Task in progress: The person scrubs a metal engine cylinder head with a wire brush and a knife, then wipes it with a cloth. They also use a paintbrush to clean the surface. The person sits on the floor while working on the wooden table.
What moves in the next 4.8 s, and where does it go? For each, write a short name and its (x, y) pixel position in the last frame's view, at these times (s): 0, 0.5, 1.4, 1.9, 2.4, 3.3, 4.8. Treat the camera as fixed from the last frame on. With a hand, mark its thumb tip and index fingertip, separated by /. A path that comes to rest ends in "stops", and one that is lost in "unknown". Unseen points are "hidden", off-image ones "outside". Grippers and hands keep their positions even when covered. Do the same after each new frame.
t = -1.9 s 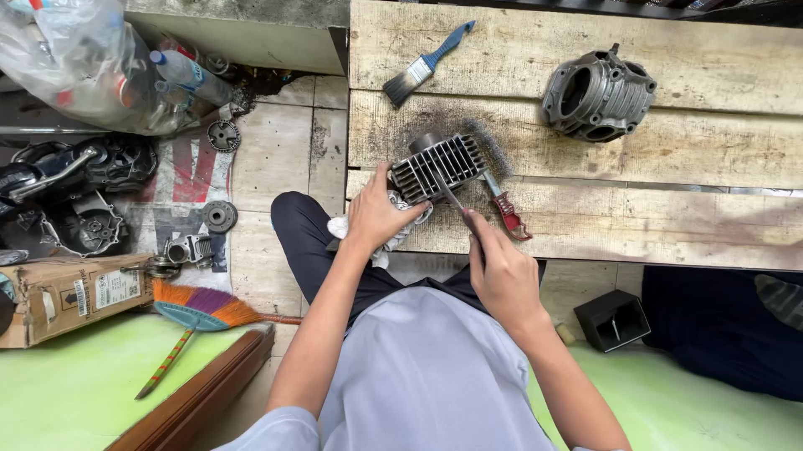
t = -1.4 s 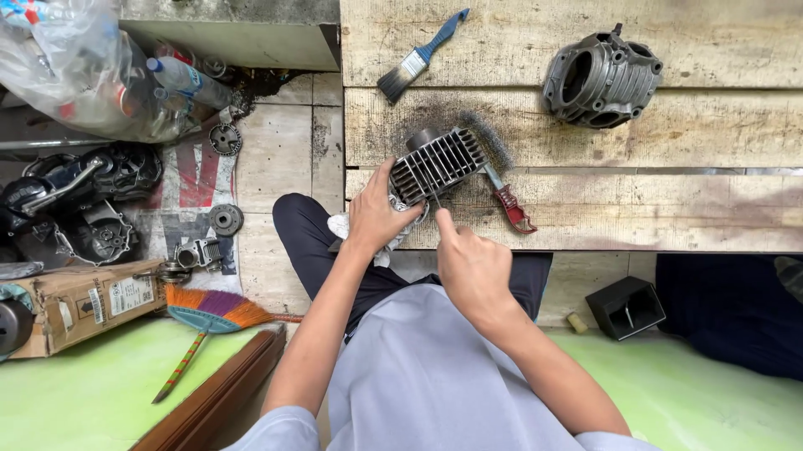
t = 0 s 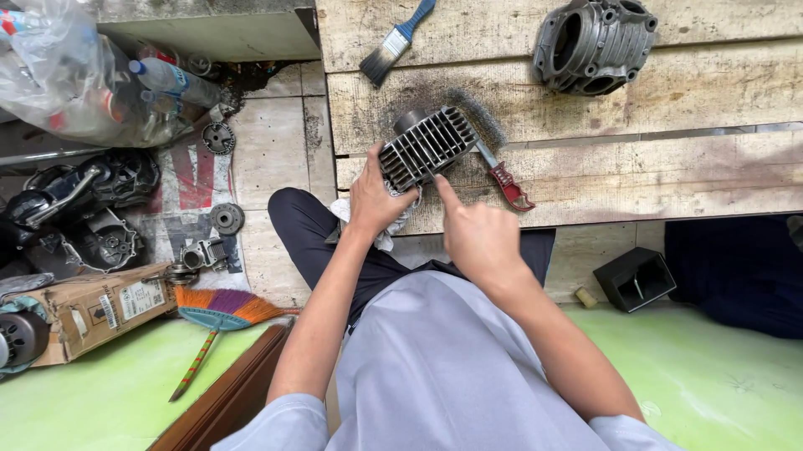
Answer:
right hand: (455, 217)/(440, 181) (464, 193)/(446, 169) (464, 200)/(443, 178) (455, 228)/(443, 180) (467, 202)/(447, 175) (458, 189)/(451, 172) (434, 221)/(431, 175)

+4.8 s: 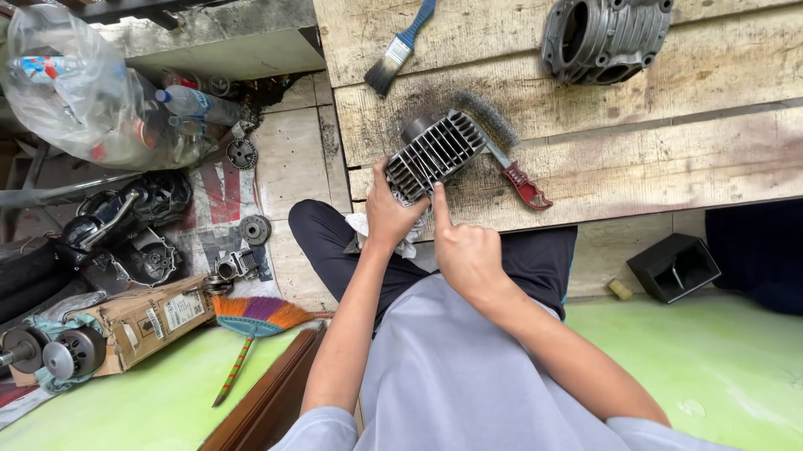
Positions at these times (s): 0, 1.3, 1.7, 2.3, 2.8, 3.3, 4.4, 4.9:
thin-bladed knife: (435, 179) (435, 175) (423, 164) (437, 184) (435, 181) stops
right hand: (445, 231)/(439, 186) (466, 203)/(450, 182) (452, 200)/(434, 176) (462, 224)/(445, 190) (460, 215)/(442, 188) (455, 220)/(442, 186) (467, 212)/(448, 185) (457, 219)/(443, 186)

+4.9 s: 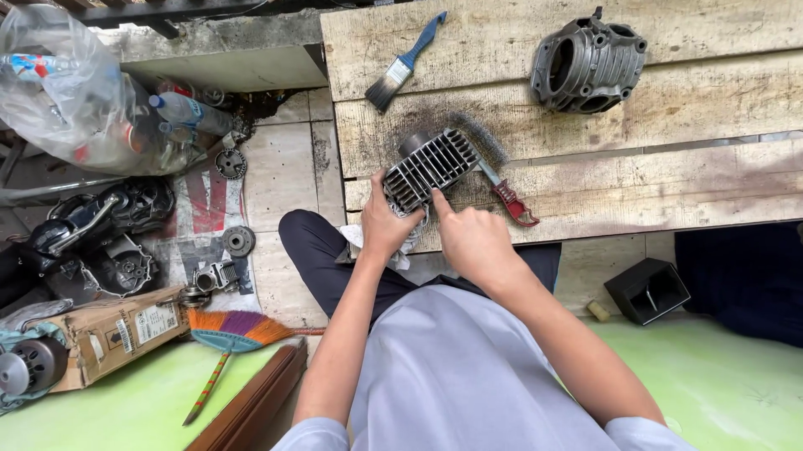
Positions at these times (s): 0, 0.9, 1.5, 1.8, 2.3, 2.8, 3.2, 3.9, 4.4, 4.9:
right hand: (451, 226)/(437, 195) (455, 202)/(440, 185) (457, 218)/(443, 199) (452, 240)/(438, 212) (452, 243)/(439, 203) (441, 233)/(431, 201) (454, 226)/(439, 202) (433, 229)/(425, 192) (438, 233)/(431, 193) (448, 226)/(427, 195)

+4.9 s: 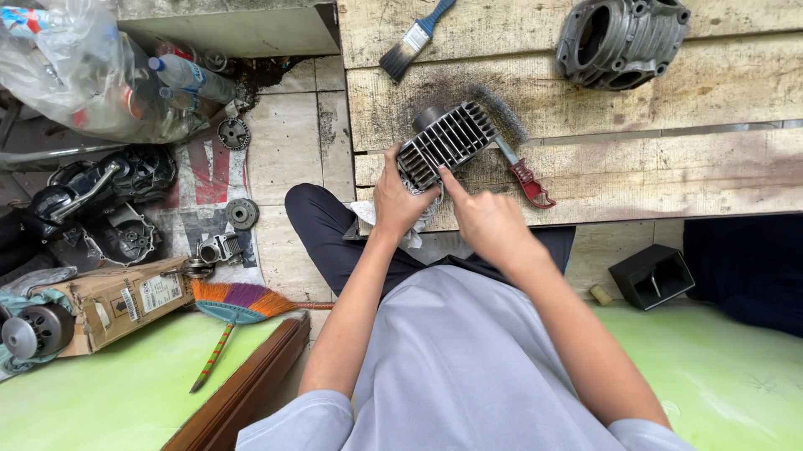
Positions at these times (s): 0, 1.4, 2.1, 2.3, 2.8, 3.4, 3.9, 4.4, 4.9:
thin-bladed knife: (438, 164) (438, 168) (431, 159) (438, 169) (433, 171) (436, 169) (459, 165) (472, 168) (469, 168)
right hand: (462, 204)/(441, 171) (458, 208)/(443, 174) (441, 207)/(434, 172) (462, 225)/(446, 171) (455, 218)/(439, 176) (452, 215)/(443, 174) (482, 214)/(471, 176) (493, 201)/(478, 177) (483, 218)/(473, 175)

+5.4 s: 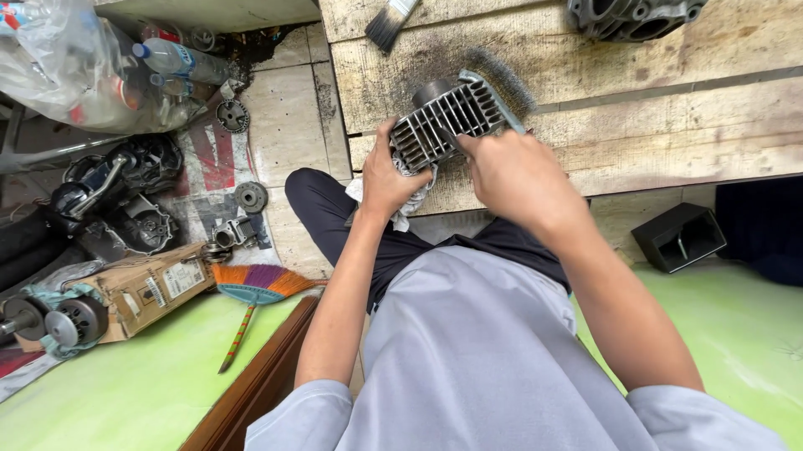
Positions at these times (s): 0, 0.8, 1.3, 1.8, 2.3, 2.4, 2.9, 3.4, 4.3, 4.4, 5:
thin-bladed knife: (454, 142) (450, 140) (453, 149) (455, 152) (454, 155) (464, 159) (481, 145) (471, 146) (463, 154) (462, 154) (468, 140)
white cloth rag: (403, 208) (402, 208) (403, 207) (401, 208) (402, 211) (402, 206) (372, 191) (407, 137) (416, 131) stops
left hand: (432, 173)/(399, 120) (430, 175)/(398, 118) (432, 172)/(399, 119) (430, 172)/(397, 119) (430, 176)/(399, 119) (428, 173)/(396, 113) (358, 157)/(330, 120) (379, 105)/(393, 91) (415, 109)/(410, 105) stops
right hand: (482, 157)/(466, 150) (472, 186)/(457, 150) (472, 189)/(458, 156) (475, 196)/(465, 161) (472, 192)/(464, 165) (486, 201)/(480, 172) (501, 183)/(491, 159) (488, 199)/(477, 150) (473, 194)/(464, 152) (472, 195)/(463, 154) (490, 198)/(471, 148)

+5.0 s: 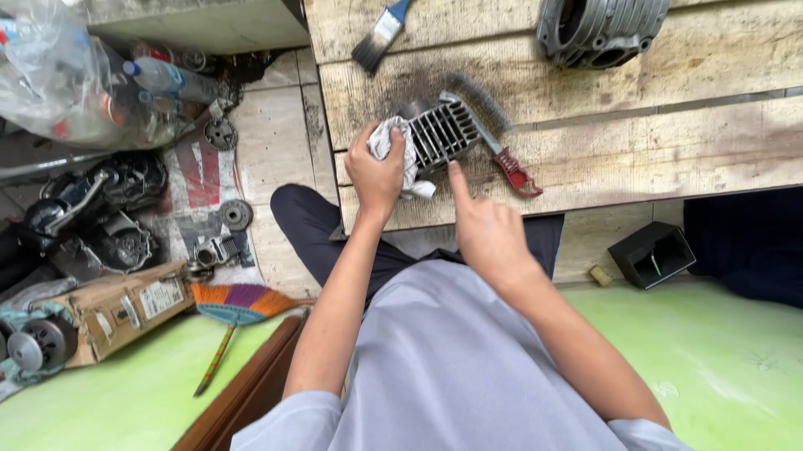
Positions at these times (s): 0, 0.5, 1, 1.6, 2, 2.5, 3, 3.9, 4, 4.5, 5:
thin-bladed knife: (448, 158) (437, 159) (449, 159) (449, 155) (438, 166) (432, 160) (441, 160) (432, 173) (431, 175) (448, 167) (447, 175)
right hand: (470, 212)/(451, 165) (464, 200)/(441, 167) (471, 201)/(457, 171) (468, 200)/(455, 163) (456, 221)/(444, 167) (451, 210)/(433, 164) (470, 198)/(450, 167) (433, 196)/(442, 192) (435, 194)/(442, 182) (463, 200)/(456, 172) (459, 199)/(453, 171)

